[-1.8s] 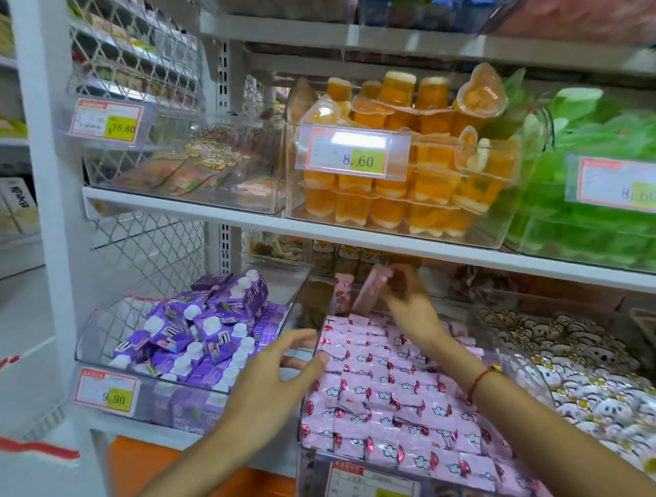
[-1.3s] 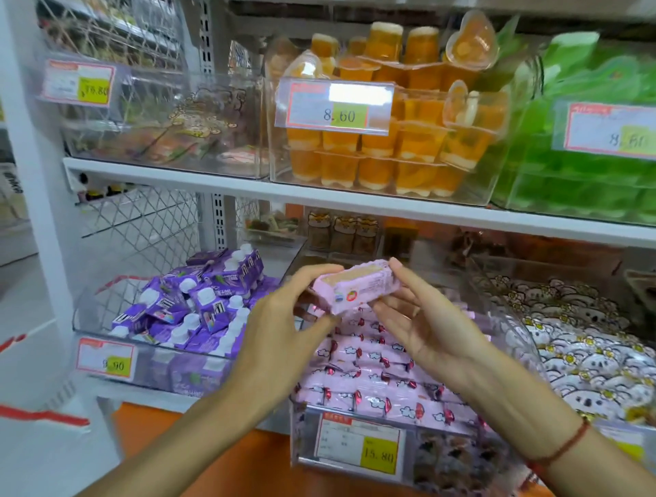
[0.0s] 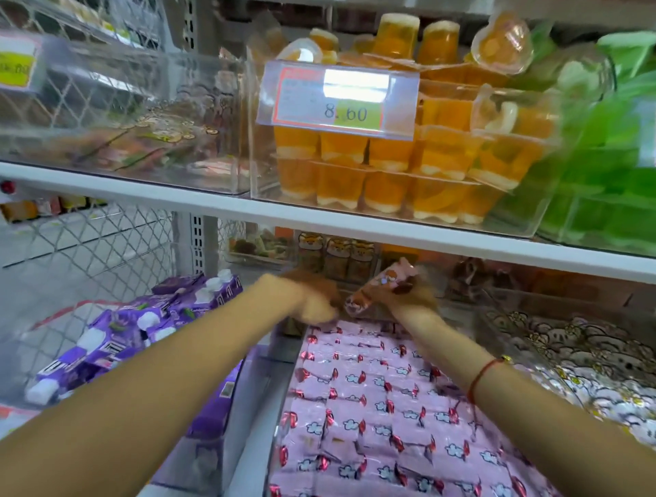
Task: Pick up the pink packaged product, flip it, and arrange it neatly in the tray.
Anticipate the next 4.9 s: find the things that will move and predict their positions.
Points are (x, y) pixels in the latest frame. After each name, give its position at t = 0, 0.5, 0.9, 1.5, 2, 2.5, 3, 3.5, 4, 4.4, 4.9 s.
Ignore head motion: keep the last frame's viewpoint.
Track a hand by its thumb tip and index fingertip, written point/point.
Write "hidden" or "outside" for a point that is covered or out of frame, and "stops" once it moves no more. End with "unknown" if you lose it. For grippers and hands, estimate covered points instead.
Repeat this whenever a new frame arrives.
pink snack packet: (380, 286) (349, 310) hidden hidden hidden hidden hidden hidden hidden hidden hidden
pink snack packet: hidden hidden hidden hidden (364, 317) (362, 287) (388, 282) (392, 302) (398, 290) (371, 306) hidden
left hand: (339, 315)/(329, 321) (334, 284)/(356, 277) (339, 322)/(350, 319) (368, 316)/(371, 312) (367, 302)/(362, 308) (361, 252)/(357, 267) (352, 261)/(358, 261) (385, 281)/(386, 282) (312, 344)/(312, 304) (298, 367)/(312, 347) (309, 355)/(322, 326)
right hand: (364, 286)/(389, 275) (344, 314)/(338, 298) (383, 366)/(376, 338) (386, 381)/(376, 346) (380, 333)/(376, 319) (381, 323)/(378, 331) (389, 295)/(396, 279) (437, 273)/(405, 299) (409, 286)/(421, 282) (367, 304)/(365, 296) (385, 325)/(374, 308)

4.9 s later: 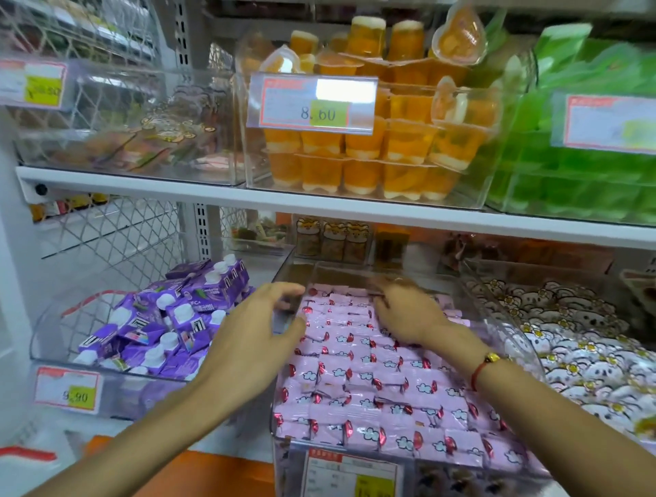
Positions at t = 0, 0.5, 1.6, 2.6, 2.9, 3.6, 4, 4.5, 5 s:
pink snack packet: hidden (377, 299) (374, 283) (394, 286) (394, 272) (402, 276) (389, 270) (379, 294) hidden
left hand: (304, 317)/(314, 293) (373, 290)/(380, 287) (378, 269)/(374, 263) (380, 258)/(374, 264) (375, 252)/(369, 274) (355, 288)/(357, 295) (341, 291)/(359, 287) (362, 289)/(380, 287) (379, 289)/(387, 288)
right hand: (373, 294)/(364, 281) (390, 299)/(387, 300) (389, 305)/(382, 295) (405, 268)/(387, 287) (409, 266)/(399, 271) (406, 273)/(423, 265) (398, 266)/(397, 239) (395, 297)/(379, 291) (393, 326)/(396, 301)

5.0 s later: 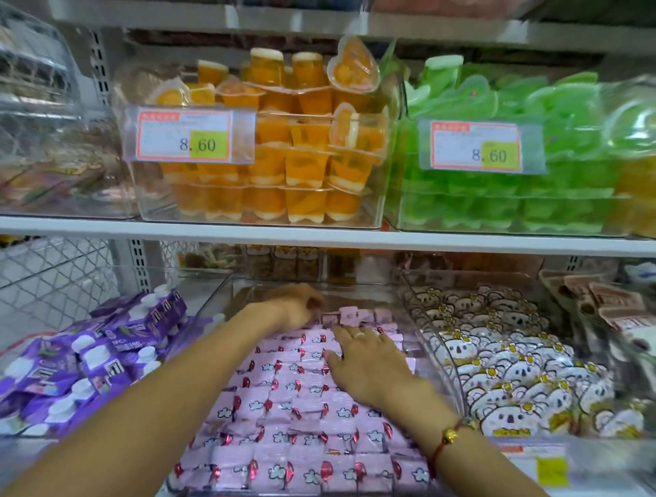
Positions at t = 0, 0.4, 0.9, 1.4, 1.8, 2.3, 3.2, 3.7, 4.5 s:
pink snack packet: (329, 319) (329, 318) (315, 274) (329, 291) (331, 293) (366, 278) (329, 321) hidden hidden
pink snack packet: hidden hidden hidden hidden hidden hidden hidden (348, 313) (368, 283)
left hand: (317, 309)/(327, 306) (326, 310)/(327, 312) (293, 251)/(301, 258) (294, 265)/(299, 268) (300, 275)/(305, 276) (327, 309)/(335, 303) (319, 313)/(332, 314) (342, 318)/(340, 331) (341, 303)/(331, 276)
right hand: (327, 346)/(333, 319) (327, 346)/(331, 322) (327, 343)/(330, 323) (323, 293)/(325, 296) (368, 268)/(340, 291) (374, 279)/(382, 282) (344, 323)/(327, 315) (345, 313)/(350, 317) (386, 259)/(386, 264)

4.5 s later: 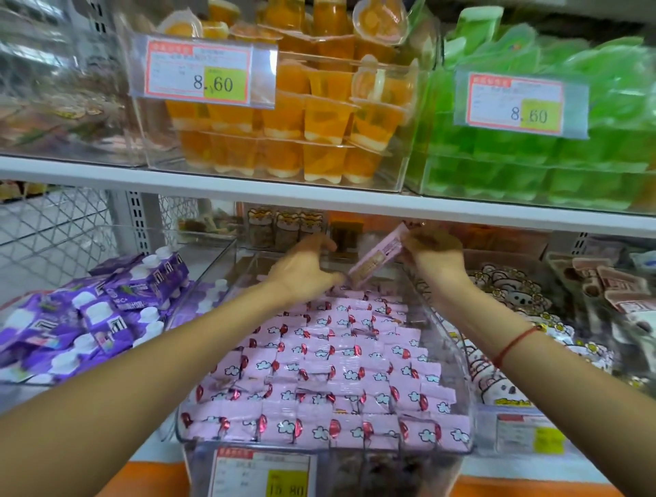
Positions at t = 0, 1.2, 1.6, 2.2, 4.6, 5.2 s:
pink snack packet: (377, 254) (357, 286) (386, 252) (352, 277) hidden hidden
right hand: (398, 231)/(397, 236) (360, 287)/(353, 253) (384, 254)/(395, 243) (350, 281)/(345, 264) (363, 268)/(363, 275) (391, 280)/(378, 284)

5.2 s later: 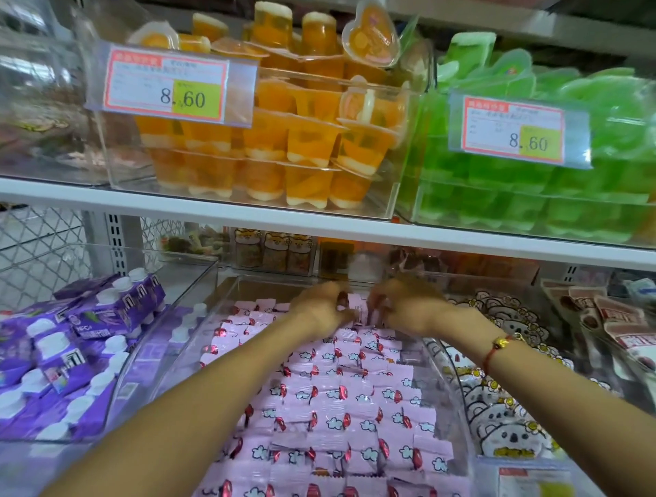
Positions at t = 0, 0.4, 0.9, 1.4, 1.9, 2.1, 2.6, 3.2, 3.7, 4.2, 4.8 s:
pink snack packet: (357, 308) (353, 272) (368, 282) (391, 273) (371, 297) (356, 307) hidden hidden hidden hidden hidden
pink snack packet: hidden hidden hidden hidden hidden hidden hidden (379, 316) (400, 290) (374, 306) (378, 295)
left hand: (361, 311)/(355, 296) (348, 257)/(336, 255) (347, 265)/(351, 252) (345, 270)/(346, 270) (331, 308)/(342, 305) (319, 303)/(331, 297) (348, 311)/(360, 309) (347, 312)/(365, 304) (381, 301)/(376, 271) (358, 283)/(371, 309) (387, 270)/(374, 271)
right hand: (381, 308)/(367, 311) (372, 291)/(366, 266) (385, 279)/(376, 283) (397, 276)/(402, 264) (372, 302)/(370, 279) (358, 308)/(351, 298) (386, 300)/(376, 298) (372, 307)/(372, 308) (439, 263)/(436, 265) (388, 304)/(397, 273) (383, 307)/(373, 278)

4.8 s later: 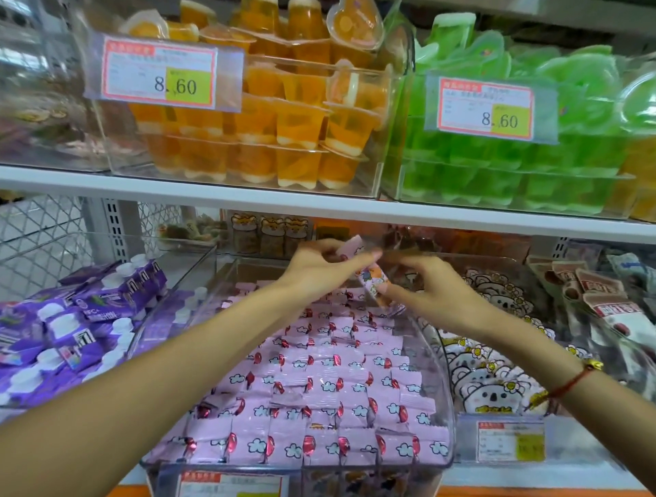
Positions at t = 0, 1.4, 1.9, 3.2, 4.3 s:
clear plastic tray of pink snack packets: (305, 384) (305, 384) (307, 388) (301, 349) (293, 355)
left hand: (376, 248)/(365, 250) (376, 310)/(375, 299) (194, 326)/(178, 310) (177, 287)/(192, 291) (189, 328)/(194, 317)
right hand: (373, 283)/(363, 256) (409, 304)/(398, 291) (398, 342)/(413, 329) (427, 304)/(427, 313) (355, 435)/(347, 400)

